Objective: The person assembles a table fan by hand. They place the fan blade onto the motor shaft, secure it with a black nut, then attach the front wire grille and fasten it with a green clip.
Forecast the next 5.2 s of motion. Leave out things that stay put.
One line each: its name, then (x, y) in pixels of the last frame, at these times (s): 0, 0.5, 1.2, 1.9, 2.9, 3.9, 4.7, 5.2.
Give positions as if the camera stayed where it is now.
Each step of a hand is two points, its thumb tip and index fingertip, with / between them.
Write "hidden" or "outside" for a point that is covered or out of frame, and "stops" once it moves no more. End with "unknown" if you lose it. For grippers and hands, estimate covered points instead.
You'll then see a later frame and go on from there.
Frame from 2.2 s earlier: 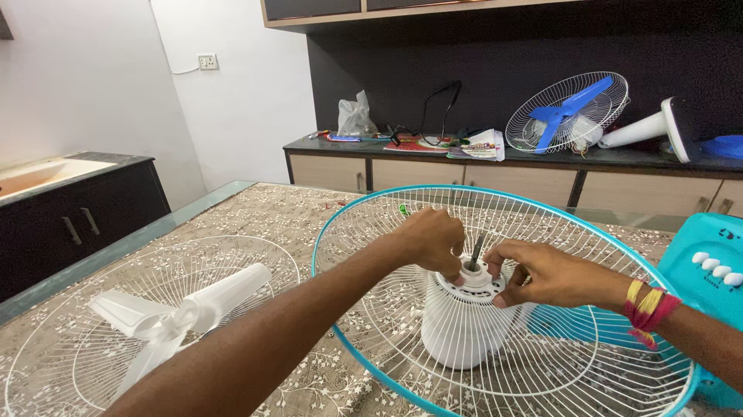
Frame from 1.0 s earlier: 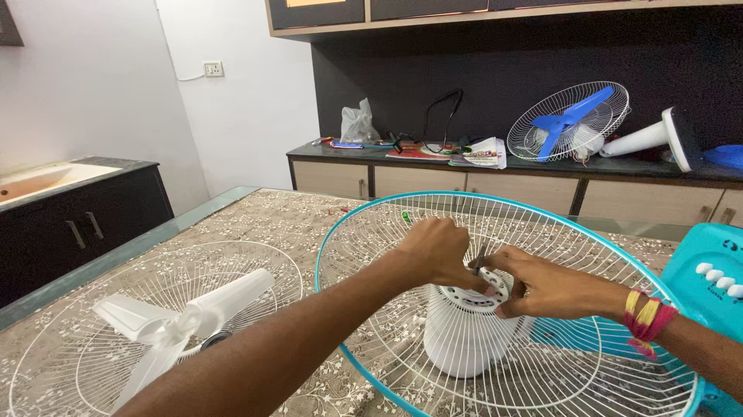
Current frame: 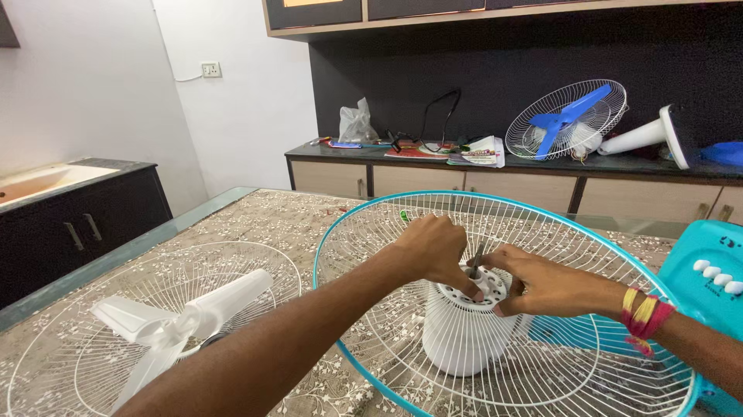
left hand: (475, 305)/(441, 268) (488, 295)/(441, 262) (495, 297)/(451, 267) (455, 294)/(465, 267) (452, 284)/(444, 255) (470, 264)/(471, 261) (468, 304)/(447, 273) (462, 297)/(438, 278)
right hand: (491, 316)/(483, 265) (491, 316)/(482, 264) (497, 318)/(484, 265) (499, 317)/(495, 283) (500, 317)/(473, 258) (488, 324)/(488, 282) (481, 314)/(483, 283) (502, 303)/(478, 272)

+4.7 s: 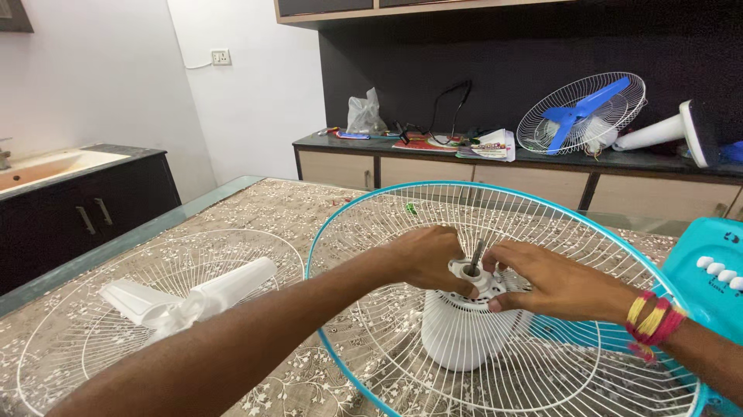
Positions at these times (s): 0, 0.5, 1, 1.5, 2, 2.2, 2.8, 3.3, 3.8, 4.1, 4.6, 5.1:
left hand: (473, 299)/(453, 268) (468, 292)/(444, 272) (452, 283)/(457, 268) (453, 281)/(455, 269) (447, 271)/(456, 265) (446, 264)/(455, 262) (459, 296)/(449, 265) (457, 295)/(454, 258) (464, 295)/(440, 266) (474, 294)/(448, 272) (458, 292)/(468, 262) (245, 249)/(239, 239)
right hand: (487, 310)/(490, 279) (509, 299)/(485, 268) (514, 317)/(479, 287) (484, 282)/(474, 260) (480, 287)/(484, 267) (473, 286)/(482, 263) (464, 290)/(491, 275) (460, 294)/(478, 268) (479, 289)/(485, 264) (482, 286)/(488, 269) (474, 288)/(489, 271) (507, 292)/(505, 258)

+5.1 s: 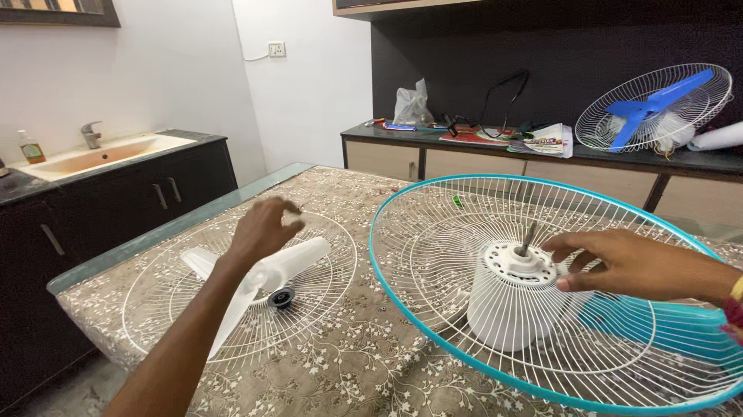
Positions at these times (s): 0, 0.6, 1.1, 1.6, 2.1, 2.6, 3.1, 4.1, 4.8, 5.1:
translucent white three-wing fan blade: (255, 278) (258, 274) (304, 137) (565, 153) (563, 208) (546, 213) (548, 215) (541, 229) stops
left hand: (303, 225)/(298, 216) (260, 291)/(247, 267) (309, 159)/(293, 132) (530, 143)/(545, 165) (532, 202)/(524, 223) (532, 201)/(516, 213) (539, 208)/(515, 215) (530, 234)/(473, 231) (526, 223)/(527, 223) (526, 226)/(526, 223)
right hand: (556, 280)/(555, 249) (562, 279)/(566, 249) (590, 245)/(599, 214) (608, 195)/(589, 179) (618, 203)/(571, 231) (598, 230)/(556, 266) (575, 298)/(545, 293) (542, 247)/(539, 226) (540, 235)/(558, 232) (542, 233)/(548, 228)

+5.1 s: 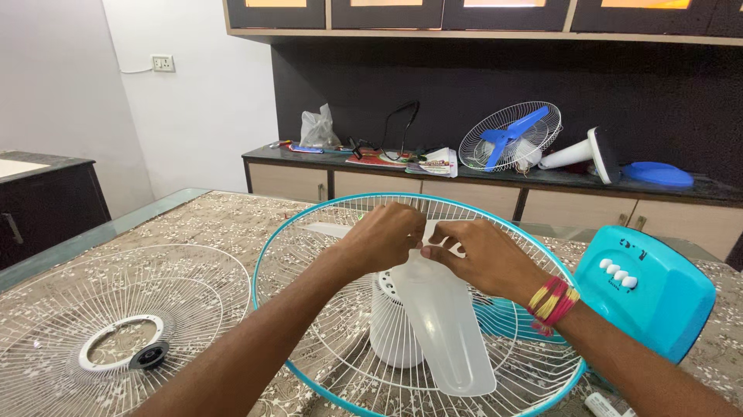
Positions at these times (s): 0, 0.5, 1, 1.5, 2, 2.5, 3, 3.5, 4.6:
translucent white three-wing fan blade: (416, 250) (418, 249) (420, 249) (418, 250) (421, 257) (421, 257) (430, 253) (432, 252) (424, 257)
round black nut: (149, 357) (149, 357) (149, 357) (149, 357) (149, 357) (149, 357) (149, 357) (149, 357) (152, 305)
left hand: (412, 245)/(412, 242) (407, 245)/(413, 243) (412, 245)/(416, 241) (412, 249)/(419, 239) (418, 246)/(413, 242) (421, 250)/(428, 240) (426, 247)/(422, 236) (425, 234)/(426, 227) (174, 293)/(177, 281)
right hand: (421, 252)/(429, 246) (427, 252)/(430, 234) (430, 247)/(434, 232) (440, 252)/(437, 242) (429, 271)/(454, 249) (427, 273)/(455, 254) (449, 252)/(446, 242) (451, 253)/(461, 248) (452, 247)/(461, 238)

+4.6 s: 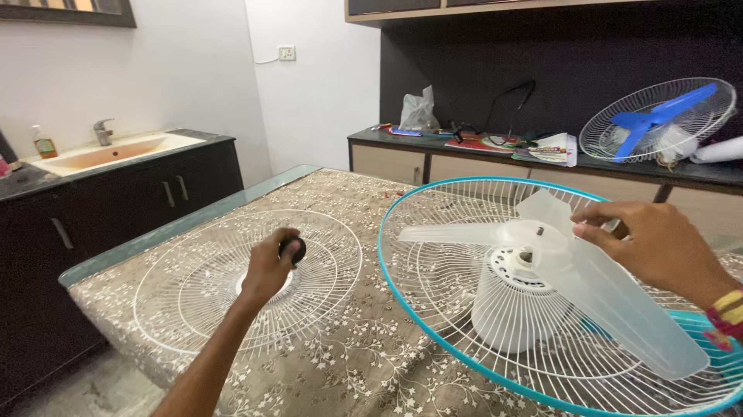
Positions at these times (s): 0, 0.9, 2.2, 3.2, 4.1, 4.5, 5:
round black nut: (293, 249) (552, 231) (544, 223) (548, 228) stops
left hand: (300, 245)/(302, 236) (556, 216)/(538, 213) (533, 256)/(520, 204) (532, 259)/(517, 205) (531, 258)/(516, 201) (533, 259)/(516, 201) (536, 264)/(518, 201)
right hand: (574, 234)/(584, 225) (556, 241)/(548, 215) (532, 232)/(546, 204) (568, 235)/(539, 231) (560, 239)/(529, 223) (536, 221)/(541, 205) (560, 244)/(536, 229)

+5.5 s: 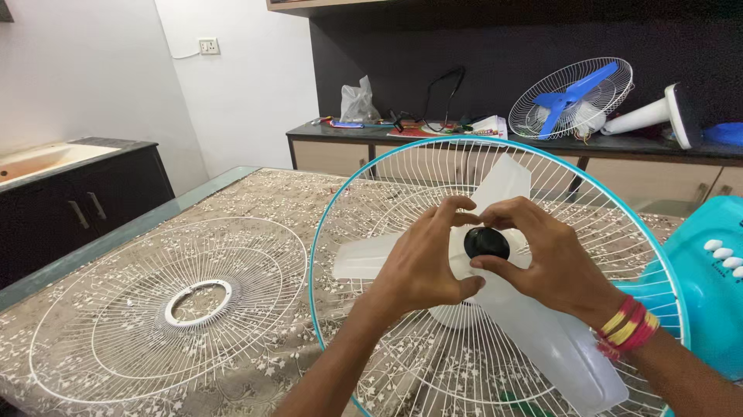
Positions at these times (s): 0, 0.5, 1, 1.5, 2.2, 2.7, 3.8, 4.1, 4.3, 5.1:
translucent white three-wing fan blade: (481, 255) (475, 268) (468, 269) (467, 269) (467, 271) (468, 270) (466, 272) (468, 276) (468, 273) (463, 266)
round black nut: (486, 244) (478, 259) (469, 261) (470, 262) (471, 263) stops
left hand: (475, 286)/(465, 206) (476, 308)/(467, 237) (472, 307)/(460, 235) (477, 305)/(455, 250) (480, 309)/(457, 252) (481, 305)/(455, 264) (477, 312)/(461, 241) (479, 309)/(455, 262) (483, 307)/(445, 238) (455, 314)/(474, 227)
right hand: (474, 267)/(482, 220) (468, 284)/(480, 242) (464, 284)/(479, 237) (476, 277)/(488, 223) (481, 278)/(483, 226) (477, 280)/(476, 230) (467, 289)/(474, 249) (481, 285)/(461, 255) (474, 295)/(470, 251) (464, 289)/(473, 268)

